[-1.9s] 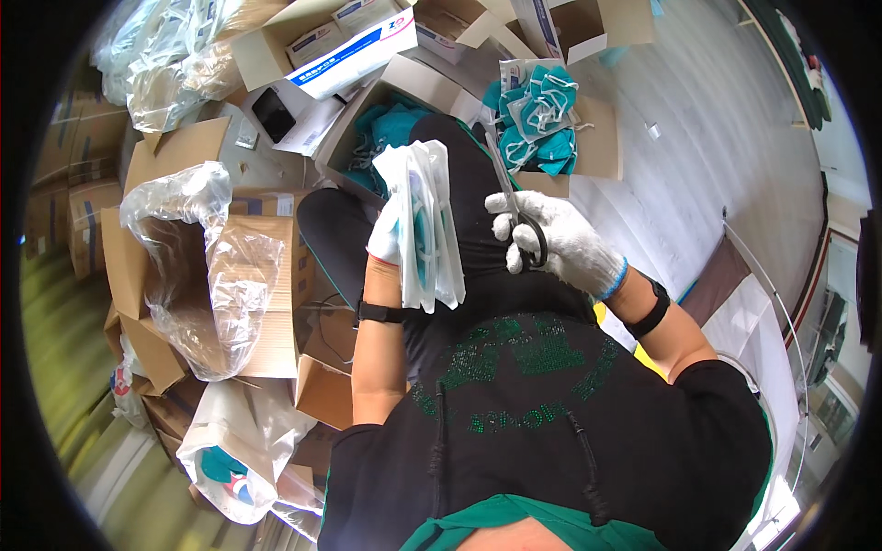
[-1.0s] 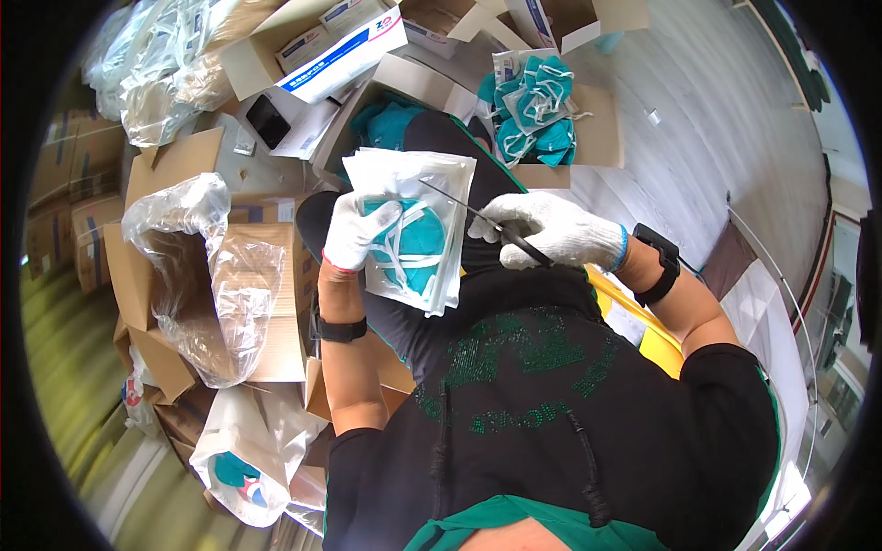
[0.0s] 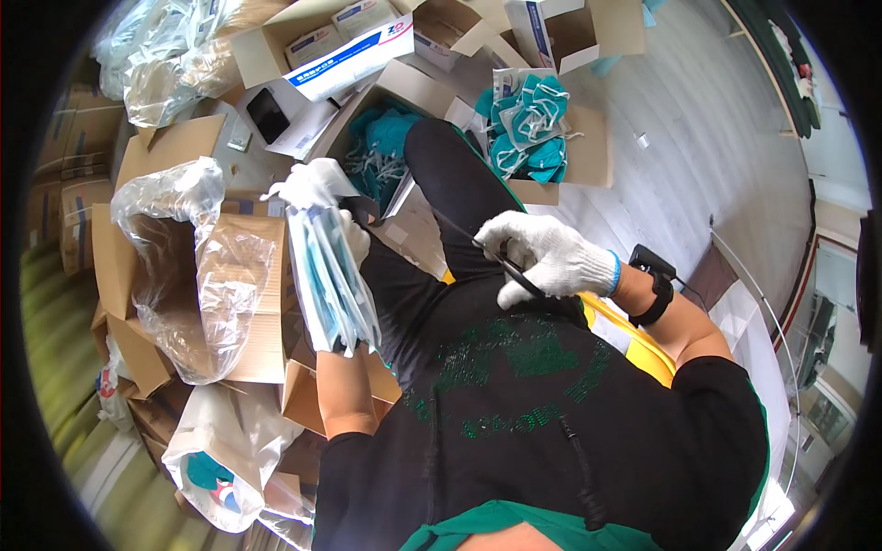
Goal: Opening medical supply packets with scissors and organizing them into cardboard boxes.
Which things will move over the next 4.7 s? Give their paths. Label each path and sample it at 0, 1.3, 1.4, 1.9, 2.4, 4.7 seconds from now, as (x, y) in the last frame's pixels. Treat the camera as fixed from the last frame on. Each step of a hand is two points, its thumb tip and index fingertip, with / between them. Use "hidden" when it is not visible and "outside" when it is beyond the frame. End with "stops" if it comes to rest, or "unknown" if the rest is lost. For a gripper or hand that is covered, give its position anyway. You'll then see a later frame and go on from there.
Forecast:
stack of plastic mask packets: (328, 269) (434, 250) (444, 243) (477, 193) (390, 247) (381, 158)
black-handled scissors: (485, 251) (392, 172) (395, 164) (405, 183) (276, 239) (299, 188)
left hand: (307, 225)/(333, 217) (438, 197)/(421, 202) (433, 179)/(429, 195) (433, 169)/(426, 178) (346, 193)/(340, 199) (350, 196)/(323, 146)
right hand: (503, 299)/(483, 252) (417, 181)/(410, 180) (412, 169)/(410, 169) (430, 93)/(423, 100) (384, 153)/(374, 163) (406, 145)/(396, 150)

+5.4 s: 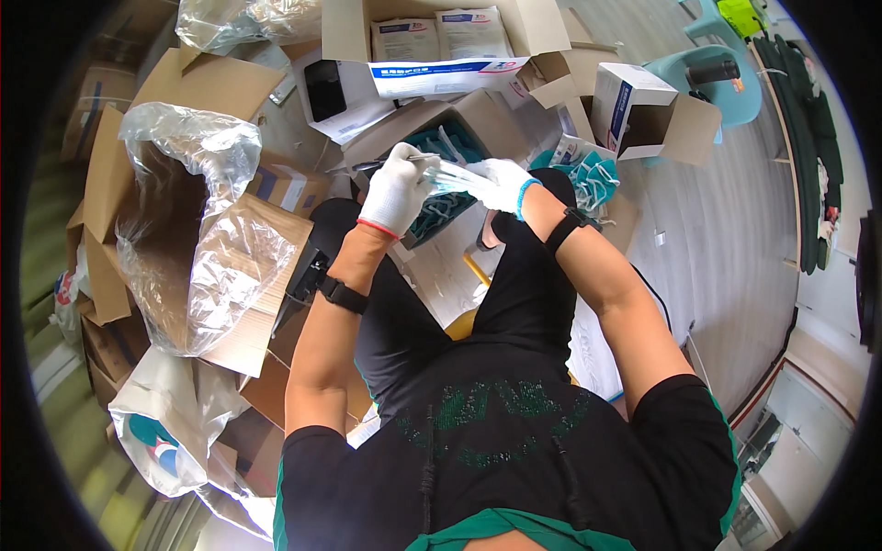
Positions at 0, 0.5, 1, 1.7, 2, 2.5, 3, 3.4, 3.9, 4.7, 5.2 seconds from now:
stack of plastic mask packets: (458, 178) (454, 177) (448, 170) (437, 149) (441, 149) (476, 152) (468, 150) (443, 149) (449, 143) (511, 156) (516, 140)
black-handled scissors: (379, 165) (380, 159) (344, 176) (325, 221) (325, 227) (334, 234) (327, 236) (318, 238) (313, 248) (330, 258) hidden
left hand: (428, 180)/(435, 163) (428, 162)/(429, 161) (389, 165)/(381, 151) (366, 210)/(360, 197) (365, 215)/(359, 201) (375, 222)/(370, 208) (362, 222)/(357, 208) (351, 223)/(345, 207) (343, 230)/(337, 215) (365, 241)/(360, 225) (421, 212)/(413, 195)
right hand: (464, 186)/(467, 187) (469, 188)/(480, 172) (482, 176)/(487, 174) (471, 139)/(471, 132) (489, 145)/(474, 109) (525, 154)/(536, 153) (509, 142)/(515, 139) (452, 133)/(445, 121) (460, 148)/(465, 133) (549, 138)/(565, 104) (595, 157)/(593, 131)

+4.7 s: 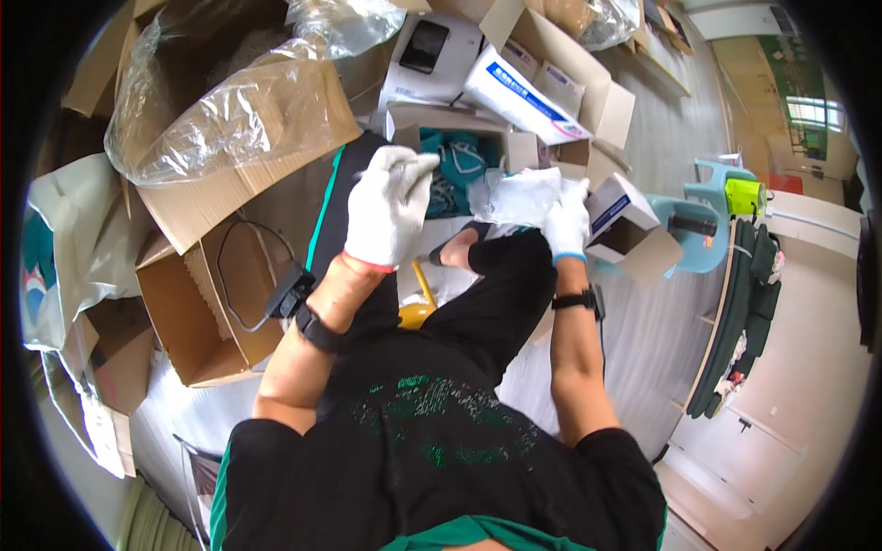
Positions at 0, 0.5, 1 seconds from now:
stack of plastic mask packets: (521, 197) (542, 186) (531, 172)
left hand: (422, 179)/(432, 162) (475, 187)/(477, 171) (534, 208)/(516, 162)
right hand: (560, 200)/(585, 183) (594, 229)/(601, 210) (560, 217)/(563, 200)

